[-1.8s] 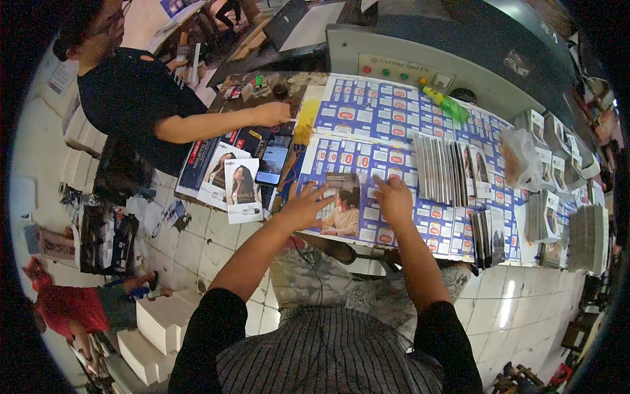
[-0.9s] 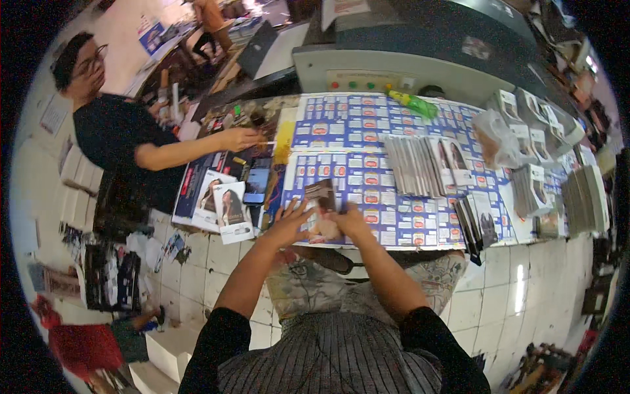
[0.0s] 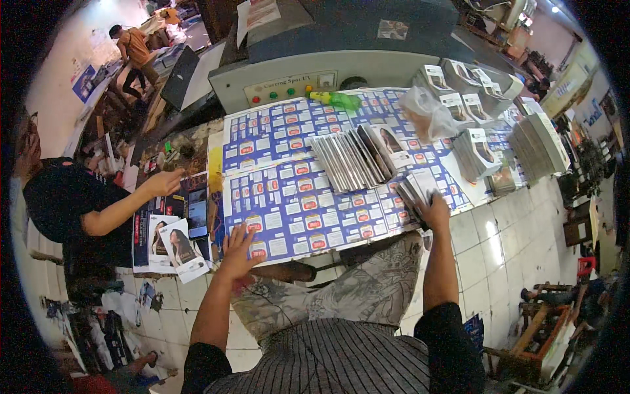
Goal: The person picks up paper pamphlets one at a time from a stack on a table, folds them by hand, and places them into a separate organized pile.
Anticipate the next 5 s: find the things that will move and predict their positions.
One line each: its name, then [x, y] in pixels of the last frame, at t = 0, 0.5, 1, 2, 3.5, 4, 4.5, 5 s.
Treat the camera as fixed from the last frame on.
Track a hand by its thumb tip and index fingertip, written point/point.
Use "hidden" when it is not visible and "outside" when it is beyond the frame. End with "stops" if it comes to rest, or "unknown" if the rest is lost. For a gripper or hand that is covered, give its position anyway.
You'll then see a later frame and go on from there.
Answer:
folded photo pamphlet: [425, 189] [276, 219] [257, 229] [274, 227] stops
small clear creasing tool: hidden hidden hidden hidden hidden hidden [313, 205] [299, 231]
left hand: [263, 256]/[252, 228] [284, 237]/[289, 231] [250, 239]/[264, 232] [284, 240]/[281, 222] [267, 250]/[257, 224] [265, 250]/[257, 225] [263, 253]/[262, 224] [261, 254]/[269, 226]
right hand: [419, 196]/[433, 187] [294, 251]/[292, 227] [274, 251]/[267, 235] [292, 229]/[290, 214] [270, 237]/[274, 210] [270, 238]/[273, 211] [309, 214]/[314, 192] [304, 236]/[296, 218]

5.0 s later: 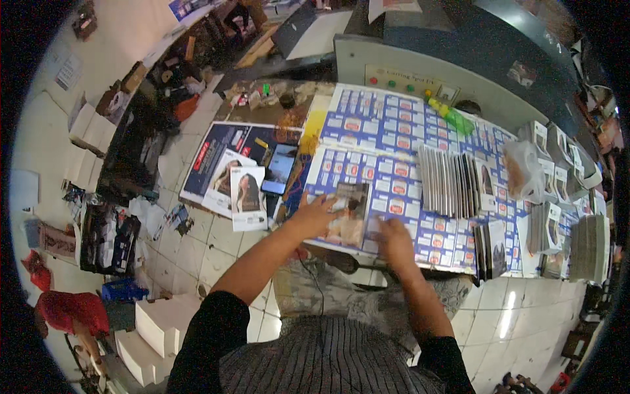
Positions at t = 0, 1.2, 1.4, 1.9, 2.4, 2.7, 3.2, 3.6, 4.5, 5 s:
folded photo pamphlet: [348, 214] [347, 211] [340, 201] [468, 184] hidden hidden hidden hidden hidden hidden
folded photo pamphlet: [497, 246] [497, 246] [497, 246] [497, 246] [494, 248] [376, 222] [346, 222] [364, 222] [354, 220] [346, 217]
left hand: [325, 233]/[345, 210] [326, 234]/[339, 209] [328, 230]/[334, 206] [331, 234]/[333, 206] [332, 231]/[333, 202] [373, 239]/[374, 231] [331, 223]/[344, 220] [338, 219]/[335, 204] [338, 222]/[344, 204] [328, 219]/[332, 197]
right hand: [376, 235]/[377, 214] [356, 215]/[371, 199] [351, 217]/[360, 206] [471, 194]/[475, 185] [474, 267]/[481, 252] [373, 258]/[378, 234] [355, 248]/[361, 231] [387, 227]/[392, 220] [362, 226]/[367, 206] [341, 230]/[350, 207]

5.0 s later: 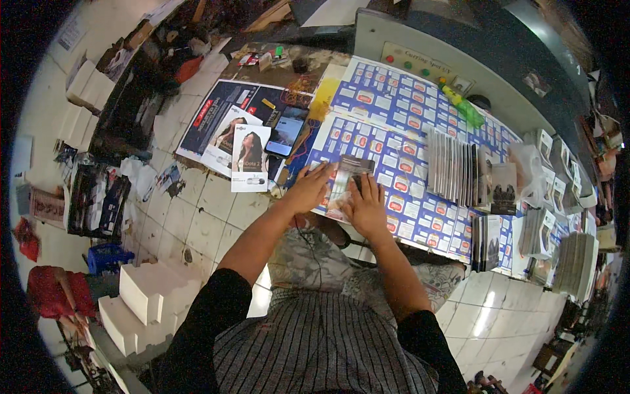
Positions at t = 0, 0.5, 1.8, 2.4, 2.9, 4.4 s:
folded photo pamphlet: [349, 187] [350, 185] hidden [350, 189] [358, 190] [465, 166]
small clear creasing tool: hidden hidden [366, 188] [378, 192] [404, 189] hidden
left hand: [329, 188]/[336, 167] [329, 207]/[338, 175] unknown
right hand: [342, 201]/[353, 178] [342, 201]/[353, 178] [377, 209]/[382, 187] [385, 198]/[381, 177] [378, 196]/[389, 178] [460, 174]/[462, 170]

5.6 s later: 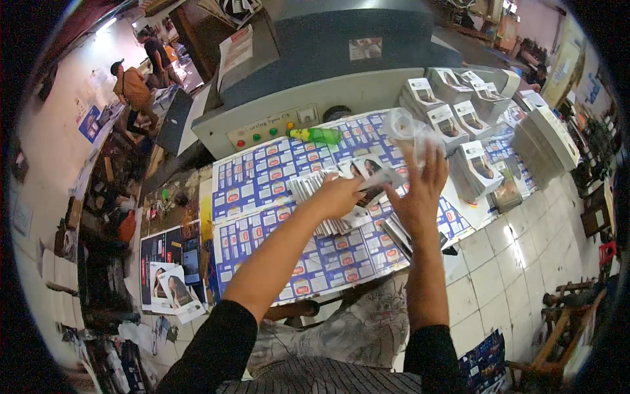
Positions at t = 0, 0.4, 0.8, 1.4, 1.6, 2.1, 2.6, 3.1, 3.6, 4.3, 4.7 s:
folded photo pamphlet: [424, 229] [424, 229] [424, 229] [424, 229] [424, 229] [416, 220] [410, 228] [411, 225] [409, 230] [261, 284] [266, 277]
folded photo pamphlet: [375, 178] [373, 184] [339, 185] [341, 190] [347, 189] [362, 188] stops
small stack of unfolded pamphlets: [402, 236] [402, 236] [402, 236] [402, 236] [402, 236] [408, 232] [405, 235] [405, 231] [403, 237] [388, 250] [388, 250]
left hand: [362, 193]/[363, 183] [356, 193]/[352, 161] [319, 193]/[293, 185] [336, 207]/[320, 186] unknown
right hand: [397, 180]/[406, 153] [385, 189]/[392, 175] [341, 196]/[351, 185] [338, 210]/[347, 191] [343, 212]/[352, 194] [408, 231]/[434, 205] [404, 254]/[425, 213] [404, 246]/[425, 218] [414, 247]/[414, 229] [280, 296]/[284, 267] [284, 279]/[283, 268]

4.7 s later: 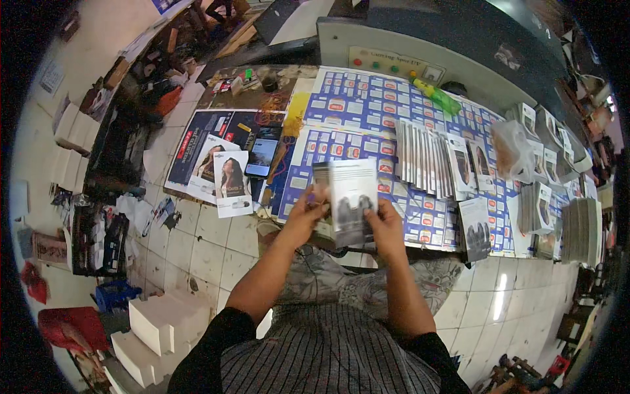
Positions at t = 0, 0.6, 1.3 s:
folded photo pamphlet: [350, 202] [357, 194] [338, 197]
left hand: [323, 202]/[314, 184] [352, 211]/[355, 190] [318, 201]/[321, 181]
right hand: [366, 211]/[367, 200] [390, 192]/[381, 190] [343, 203]/[347, 179]

